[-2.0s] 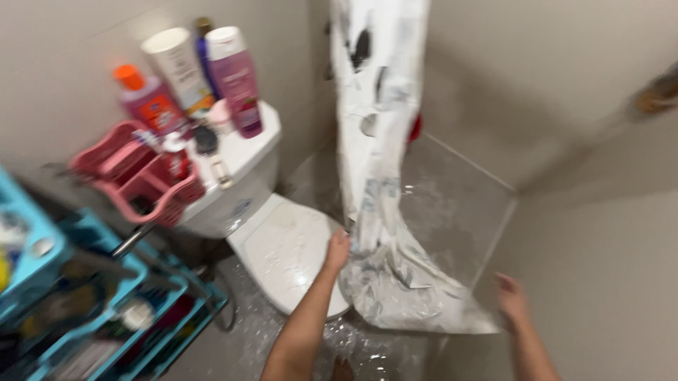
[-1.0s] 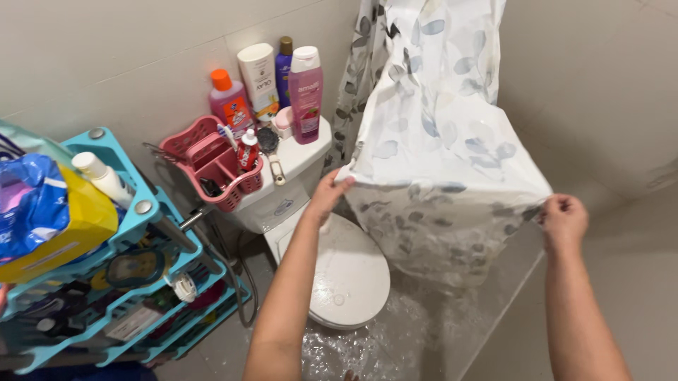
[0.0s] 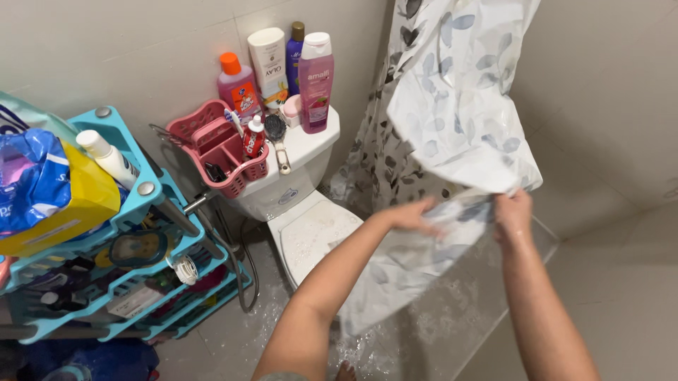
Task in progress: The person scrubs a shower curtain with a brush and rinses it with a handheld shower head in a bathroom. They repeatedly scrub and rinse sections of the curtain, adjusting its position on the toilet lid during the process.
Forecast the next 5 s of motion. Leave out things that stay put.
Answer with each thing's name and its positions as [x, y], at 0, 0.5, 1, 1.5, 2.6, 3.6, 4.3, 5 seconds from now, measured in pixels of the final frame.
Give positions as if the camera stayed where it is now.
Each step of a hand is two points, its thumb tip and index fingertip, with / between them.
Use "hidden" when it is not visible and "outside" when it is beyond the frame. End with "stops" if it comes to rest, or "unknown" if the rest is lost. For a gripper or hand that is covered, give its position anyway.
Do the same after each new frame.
white leaf-patterned shower curtain: [450, 148] [454, 146] [353, 156] [348, 176] [336, 176] [334, 173] [368, 178] [347, 170]
left hand: [437, 235]/[433, 204] [390, 280]/[385, 274] [292, 268]/[288, 269] [302, 278]/[300, 276] [221, 276]/[222, 281] [222, 296]/[213, 296] [323, 224]/[319, 220] [320, 267]/[322, 239]
right hand: [495, 186]/[492, 187] [548, 162]/[550, 163] [363, 202]/[366, 183] [351, 277]/[349, 260] [381, 305]/[369, 303] [383, 294]/[387, 289] [366, 329]/[373, 320] [376, 195]/[374, 182]

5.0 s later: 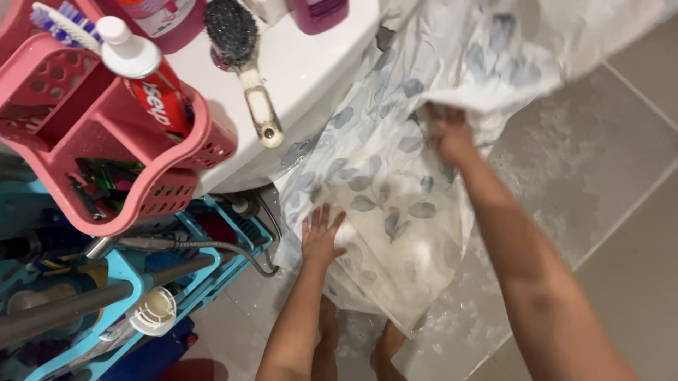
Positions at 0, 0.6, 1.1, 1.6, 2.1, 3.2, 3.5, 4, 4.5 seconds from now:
white leaf-patterned shower curtain: [413, 143] [414, 141] [414, 143] [391, 148] stops
cream scrub brush with dark bristles: [247, 69] [247, 69] [247, 69] [247, 69] [247, 69] [215, 62] [376, 164] [417, 282] [399, 229]
metal handheld shower head with hose: [101, 248] [101, 248] [101, 248] [101, 248] [121, 281] [257, 347] [255, 323] [319, 309] [336, 303]
left hand: [345, 253]/[343, 211] [353, 263]/[360, 233] [340, 318]/[336, 293] [206, 309]/[204, 302] [178, 344]/[175, 325] [281, 331]/[278, 336] [277, 310]/[276, 319] [340, 306]/[334, 296] [360, 307]/[353, 309]
right hand: [430, 138]/[428, 115] [381, 261]/[387, 233] [388, 280]/[395, 271] [203, 251]/[196, 244] [151, 240]/[159, 241] [227, 105]/[239, 88] [372, 201]/[372, 218] [414, 307]/[431, 296] [397, 252]/[405, 253]

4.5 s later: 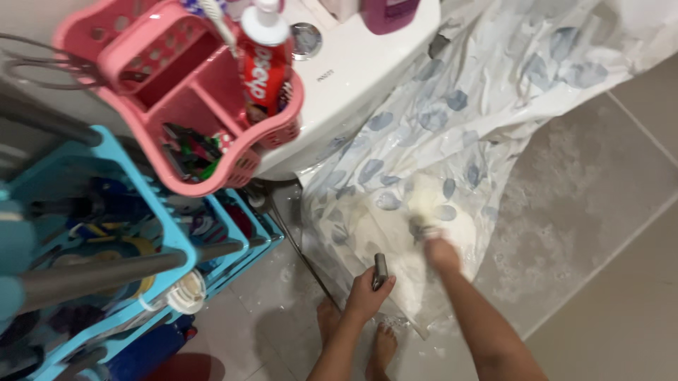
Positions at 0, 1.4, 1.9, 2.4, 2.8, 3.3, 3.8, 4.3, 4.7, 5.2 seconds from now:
cream scrub brush with dark bristles: [426, 215] [452, 200] [474, 239] [468, 240] [477, 250] [468, 240] [484, 234] [452, 217] [478, 235] [471, 254]
metal handheld shower head with hose: [379, 269] [384, 271] [359, 282] [372, 285] [377, 282] [374, 283] [403, 278] [431, 264] [456, 283] [411, 275]
left hand: [394, 278]/[386, 281] [403, 278]/[390, 286] [375, 288]/[369, 288] [391, 289]/[382, 292] [396, 288]/[385, 294] [393, 288]/[383, 292] [412, 293]/[407, 284] [435, 288]/[428, 282] [450, 309]/[449, 303] [414, 293]/[415, 268]
right hand: [421, 237]/[427, 239] [438, 216]/[445, 217] [443, 247]/[457, 243] [445, 246]/[442, 259] [461, 262]/[462, 270] [446, 250]/[451, 254] [460, 245]/[467, 243] [441, 228]/[447, 237] [467, 241]/[475, 256] [466, 267]/[480, 268]

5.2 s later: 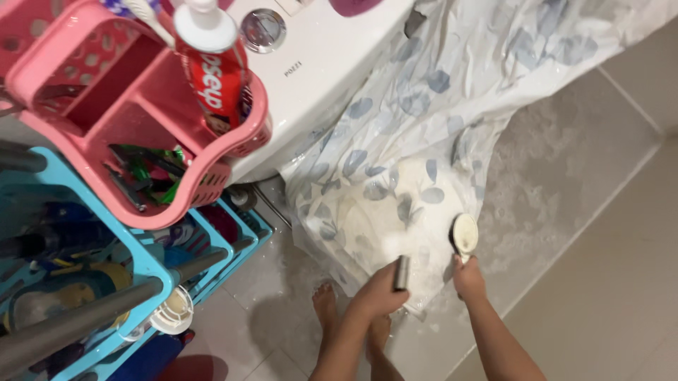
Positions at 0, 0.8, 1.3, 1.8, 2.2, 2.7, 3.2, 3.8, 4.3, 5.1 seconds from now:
cream scrub brush with dark bristles: [464, 239] [464, 238] [431, 265] [412, 263] [439, 238] [416, 241] [397, 243] [405, 280] [404, 283] [427, 227]
metal handheld shower head with hose: [402, 273] [326, 300] [321, 298] [322, 306] [341, 303] [346, 301] [348, 305] [373, 307] stops
left hand: [407, 288]/[407, 262] [340, 303]/[336, 301] [338, 299]/[336, 302] [339, 308]/[334, 313] [356, 306]/[348, 313] [364, 304]/[355, 309] [365, 307]/[355, 311] [389, 314]/[376, 317] [390, 311]/[379, 312] [388, 308]/[376, 312]
right hand: [460, 253]/[474, 252] [445, 249]/[452, 259] [403, 278]/[405, 291] [403, 283]/[403, 285] [418, 251]/[422, 264] [402, 259]/[413, 261] [402, 257]/[409, 268] [409, 298]/[418, 298] [409, 301]/[417, 303] [417, 242]/[420, 238]

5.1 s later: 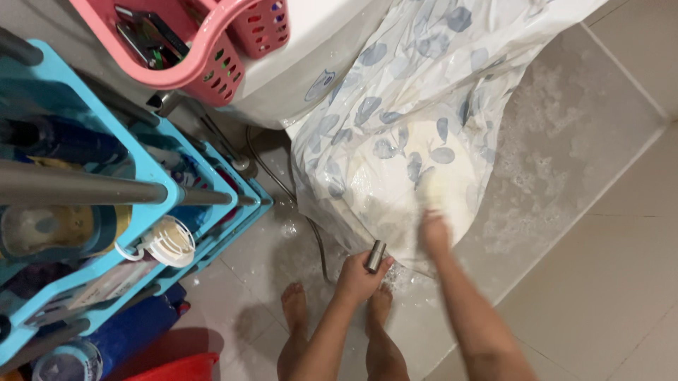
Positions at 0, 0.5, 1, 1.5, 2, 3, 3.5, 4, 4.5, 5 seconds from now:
white leaf-patterned shower curtain: [424, 95] [424, 95] [424, 95] [425, 94] [425, 87] [433, 86] stops
cream scrub brush with dark bristles: [432, 197] [404, 209] [381, 222] [443, 277] [561, 158] [446, 198] [451, 213] [434, 230] [429, 241] [426, 238]
metal handheld shower head with hose: [375, 256] [364, 256] [352, 262] [342, 263] [346, 256] [387, 254] [387, 264] stops
left hand: [392, 260]/[380, 267] [382, 257]/[369, 267] [368, 262]/[358, 269] [356, 262]/[351, 266] [362, 256]/[358, 261] [405, 268]/[386, 270] [400, 275]/[386, 277] [405, 278]/[393, 276] [400, 275]/[388, 273] [399, 274]/[388, 271]
right hand: [422, 212]/[425, 207] [399, 219]/[406, 228] [394, 228]/[395, 235] [438, 256]/[433, 262] [524, 168]/[534, 173] [433, 214]/[434, 220] [444, 226]/[452, 231] [428, 242]/[430, 242] [424, 253]/[422, 259] [421, 252]/[430, 250]

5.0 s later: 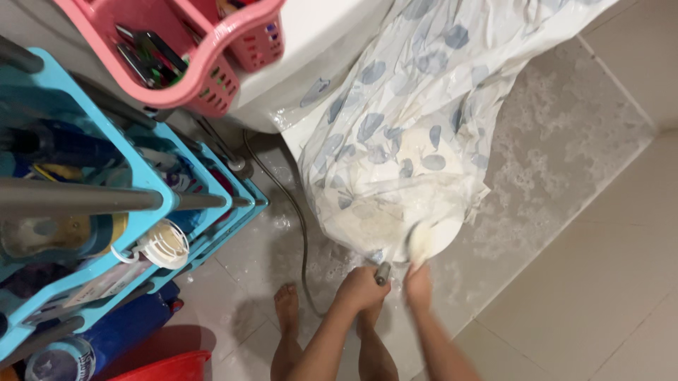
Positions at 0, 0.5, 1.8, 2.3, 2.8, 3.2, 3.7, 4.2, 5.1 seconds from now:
cream scrub brush with dark bristles: [420, 247] [399, 211] [440, 232] [476, 328] [572, 334] [394, 330] [245, 225] [118, 111] [432, 296]
metal handheld shower head with hose: [381, 273] [358, 264] [364, 284] [315, 304] [306, 308] [357, 310] [259, 228] [214, 198] [140, 149]
left hand: [390, 284]/[380, 280] [368, 273]/[357, 274] [378, 302]/[363, 300] [337, 343]/[322, 334] outside outside/[364, 371] [242, 290]/[209, 244] [192, 289]/[187, 264] [308, 244]/[310, 235]
right hand: [414, 261]/[422, 259] [399, 224]/[411, 227] [419, 237]/[421, 248] [475, 294]/[469, 309] [547, 343]/[529, 338] [382, 352]/[361, 348] [227, 260]/[232, 271] [97, 148]/[102, 142] [422, 313]/[419, 299]

